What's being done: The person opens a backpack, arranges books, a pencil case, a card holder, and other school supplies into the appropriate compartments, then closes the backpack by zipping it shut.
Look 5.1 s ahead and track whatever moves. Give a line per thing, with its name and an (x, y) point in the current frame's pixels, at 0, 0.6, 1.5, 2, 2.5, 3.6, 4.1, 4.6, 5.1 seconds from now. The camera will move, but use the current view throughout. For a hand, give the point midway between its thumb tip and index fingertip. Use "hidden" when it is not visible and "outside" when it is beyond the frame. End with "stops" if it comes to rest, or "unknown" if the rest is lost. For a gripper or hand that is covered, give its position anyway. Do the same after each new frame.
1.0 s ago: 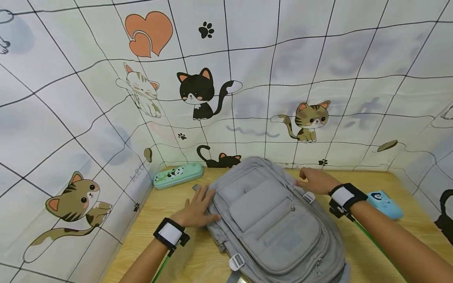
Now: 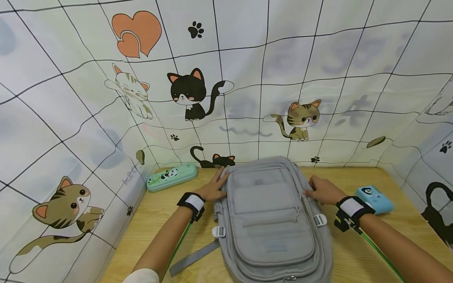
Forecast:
left hand: (229, 182) (247, 188) (282, 276) (280, 277) (268, 270) (252, 263) (244, 259) (236, 254) (227, 240)
right hand: (308, 191) (301, 208) (297, 270) (298, 268) (297, 266) (288, 271) (287, 269) (288, 266) (293, 268)

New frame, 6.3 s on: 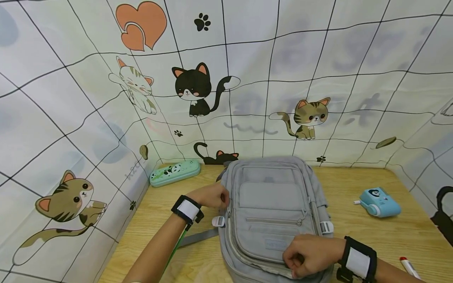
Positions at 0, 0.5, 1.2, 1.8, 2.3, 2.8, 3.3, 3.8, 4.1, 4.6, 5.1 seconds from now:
mint green pencil case: (175, 172) (175, 172) (175, 172) (175, 172) (175, 172) (175, 172) (175, 172) (179, 175) (179, 178) (184, 173) (240, 199)
left hand: (229, 207) (229, 193) (241, 200) (253, 195) (253, 186) (232, 182) (188, 174) (186, 176) (186, 178) (194, 171) (244, 198)
right hand: (299, 273) (299, 275) (294, 240) (287, 176) (296, 191) (300, 184) (300, 184) (300, 185) (300, 185) (298, 184) (294, 182)

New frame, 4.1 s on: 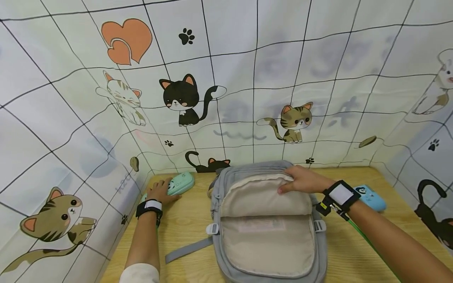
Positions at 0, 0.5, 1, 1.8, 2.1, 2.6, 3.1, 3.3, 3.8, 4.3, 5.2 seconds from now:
mint green pencil case: (171, 187) (175, 181) (229, 203) (276, 234) (272, 228) (272, 225) (270, 215) (270, 214) (275, 206) (275, 204) hidden
left hand: (178, 187) (185, 179) (235, 203) (286, 236) (288, 235) (290, 242) (284, 227) (282, 231) (276, 213) (269, 200) (256, 184)
right hand: (289, 187) (287, 186) (284, 184) (285, 182) (284, 180) (287, 180) (282, 179) (282, 178) (290, 183) (287, 184) (289, 176)

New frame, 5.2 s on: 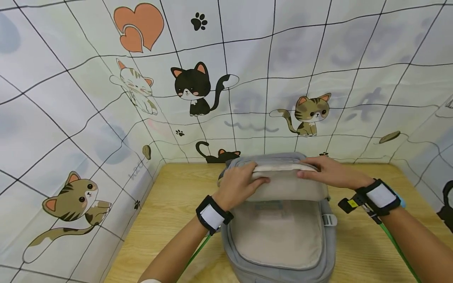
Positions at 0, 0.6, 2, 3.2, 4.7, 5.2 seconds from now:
blue crank pencil sharpener: (401, 202) (382, 199) (357, 168) (255, 219) (255, 211) (255, 211)
white marker with red cap: hidden (410, 263) (410, 263) (410, 263) (410, 263) (403, 246)
right hand: (302, 171) (366, 185) (349, 169) (250, 230) (359, 208) unknown

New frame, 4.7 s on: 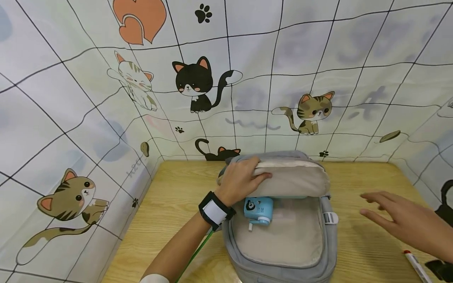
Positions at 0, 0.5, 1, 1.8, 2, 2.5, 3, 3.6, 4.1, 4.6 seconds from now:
white marker with red cap: (419, 268) (408, 247) (401, 232) (281, 234) (279, 237) (281, 234) (290, 253) (290, 253) hidden hidden
left hand: (268, 173) (268, 174) (268, 175) (270, 171) (271, 171) (270, 173) (271, 187) (268, 235) (245, 195) (236, 193)

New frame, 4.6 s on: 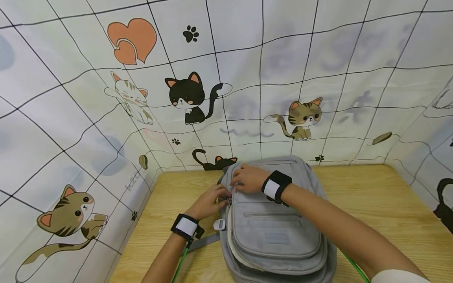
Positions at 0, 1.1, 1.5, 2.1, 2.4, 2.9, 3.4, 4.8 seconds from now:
left hand: (232, 200) (228, 215) (228, 228) (231, 241) (234, 249) (241, 261) (250, 279) (252, 179)
right hand: (236, 187) (235, 191) (234, 190) (234, 189) (234, 189) (234, 190) (234, 190) (280, 209)

